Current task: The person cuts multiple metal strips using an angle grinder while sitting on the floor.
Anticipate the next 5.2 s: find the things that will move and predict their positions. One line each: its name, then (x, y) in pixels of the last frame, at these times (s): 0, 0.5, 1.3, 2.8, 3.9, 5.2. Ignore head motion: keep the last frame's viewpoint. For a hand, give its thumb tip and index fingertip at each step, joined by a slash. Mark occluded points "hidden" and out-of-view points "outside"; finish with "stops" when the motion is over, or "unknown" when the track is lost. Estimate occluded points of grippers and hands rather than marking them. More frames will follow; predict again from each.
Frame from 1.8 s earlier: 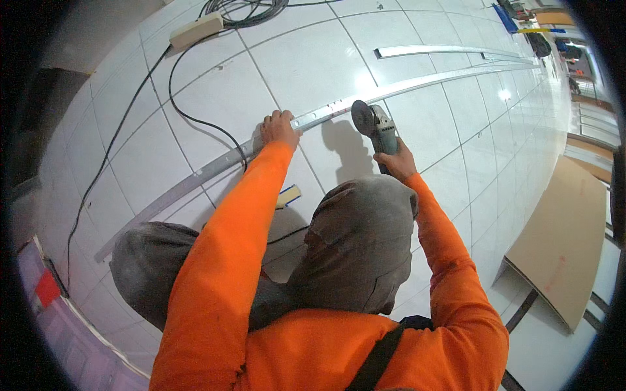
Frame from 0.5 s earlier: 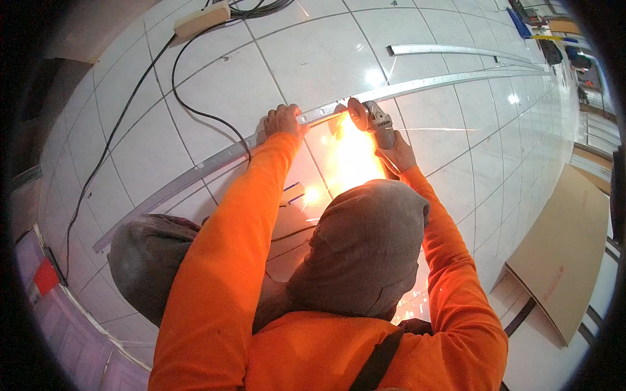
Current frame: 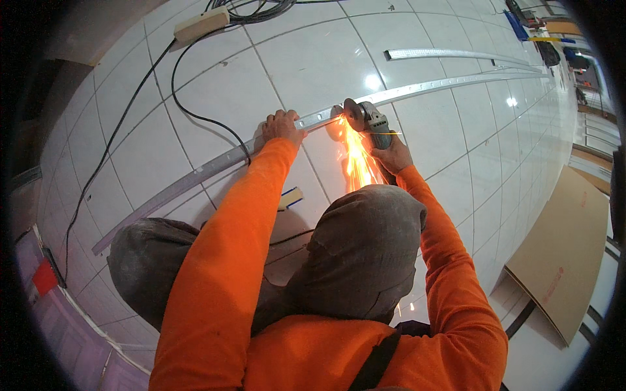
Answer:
long metal strip: (370, 100) (374, 99) (378, 96) (385, 95) (374, 101) (384, 96)

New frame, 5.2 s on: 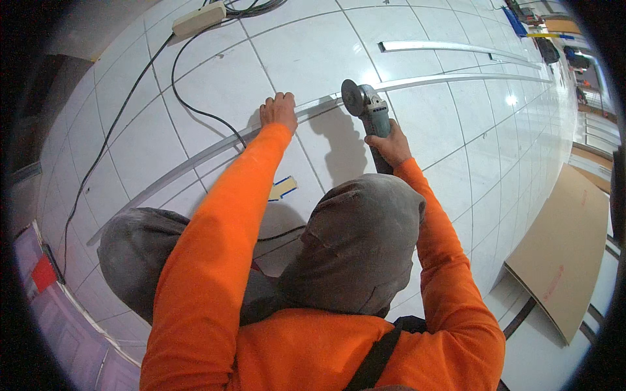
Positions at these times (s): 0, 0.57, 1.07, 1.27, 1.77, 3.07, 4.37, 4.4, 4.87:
angle grinder: (375, 115) (369, 113) (400, 130) (425, 154) (433, 159) (413, 145) (367, 119) stops
long metal strip: (381, 87) (373, 89) (443, 76) (467, 81) (380, 64) (389, 83) (322, 95) stops
left hand: (291, 117)/(290, 105) (291, 115)/(288, 106) (263, 82)/(258, 70) (349, 100)/(350, 84) (239, 106)/(238, 78) (288, 107)/(288, 93) (257, 120)/(258, 110) stops
right hand: (368, 139)/(381, 126) (363, 137)/(377, 123) (389, 147)/(398, 137) (413, 166)/(419, 160) (421, 170)/(422, 171) (403, 162)/(412, 154) (364, 143)/(375, 129) stops

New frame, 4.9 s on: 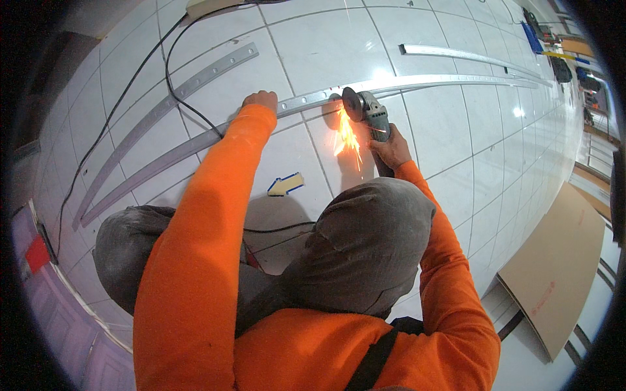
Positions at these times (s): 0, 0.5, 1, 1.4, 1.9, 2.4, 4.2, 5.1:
angle grinder: (376, 119) (374, 117) (372, 112) (373, 109) (378, 106) (376, 113) (373, 123) (374, 116)
right hand: (370, 143)/(381, 130) (369, 139)/(381, 128) (366, 135)/(379, 124) (365, 132)/(377, 120) (370, 130)/(384, 119) (369, 137)/(383, 124) (367, 147)/(380, 135) (366, 139)/(380, 128)

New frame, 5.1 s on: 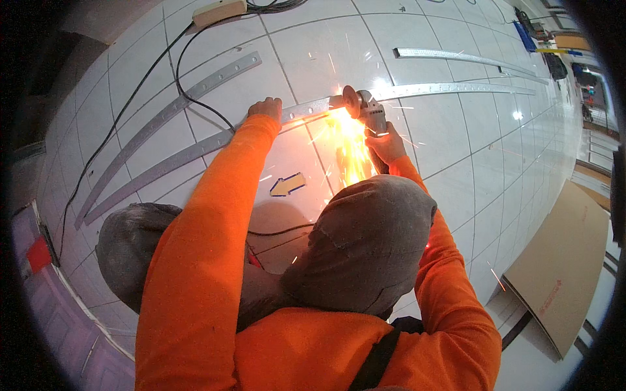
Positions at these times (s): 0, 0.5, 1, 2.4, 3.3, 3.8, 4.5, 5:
angle grinder: (374, 117) (373, 112) (376, 117) (376, 58) (384, 3) (223, 32) (201, 163) (203, 165)
long metal strip: (326, 105) (325, 105) (329, 101) (281, 196) stops
short metal strip: hidden hidden hidden (171, 166) (117, 250) (108, 215) (117, 204) (115, 210)
left hand: (277, 126)/(273, 107) (276, 125)/(272, 106) (270, 118)/(272, 111) (153, 134)/(139, 139) (102, 255)/(108, 249) (91, 224)/(93, 209) (102, 211)/(108, 199) (101, 216)/(106, 204)
right hand: (366, 139)/(380, 129) (367, 134)/(380, 123) (371, 139)/(383, 128) (377, 75)/(376, 73) (391, 31)/(389, 14) (231, 63)/(238, 36) (221, 197)/(205, 155) (220, 197)/(208, 157)

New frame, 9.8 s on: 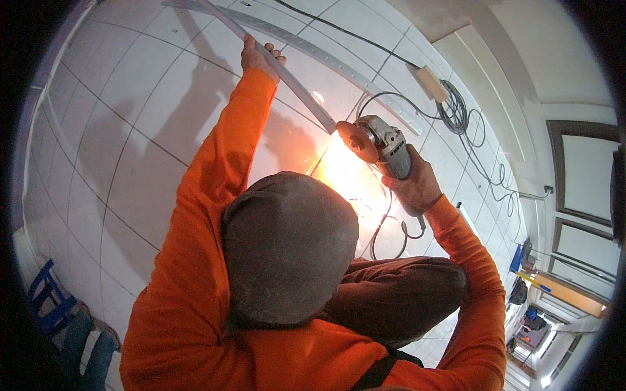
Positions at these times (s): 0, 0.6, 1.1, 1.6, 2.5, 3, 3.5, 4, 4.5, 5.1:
angle grinder: (392, 152) (390, 148) (389, 144) (399, 145) (393, 147) (410, 146) (398, 152) (397, 152) (396, 149) (393, 146)
left hand: (245, 37)/(258, 41) (244, 41)/(265, 47) (249, 45)/(265, 49) (247, 45)/(263, 48) (247, 42)/(263, 46) (231, 50)/(257, 49) stops
right hand: (386, 179)/(396, 151) (382, 174)/(394, 147) (380, 169)/(390, 144) (390, 170)/(399, 143) (385, 173)/(397, 145) (399, 171)/(408, 145) (389, 179)/(397, 150) (387, 180)/(394, 152) (387, 177)/(394, 147) (385, 173)/(390, 146)

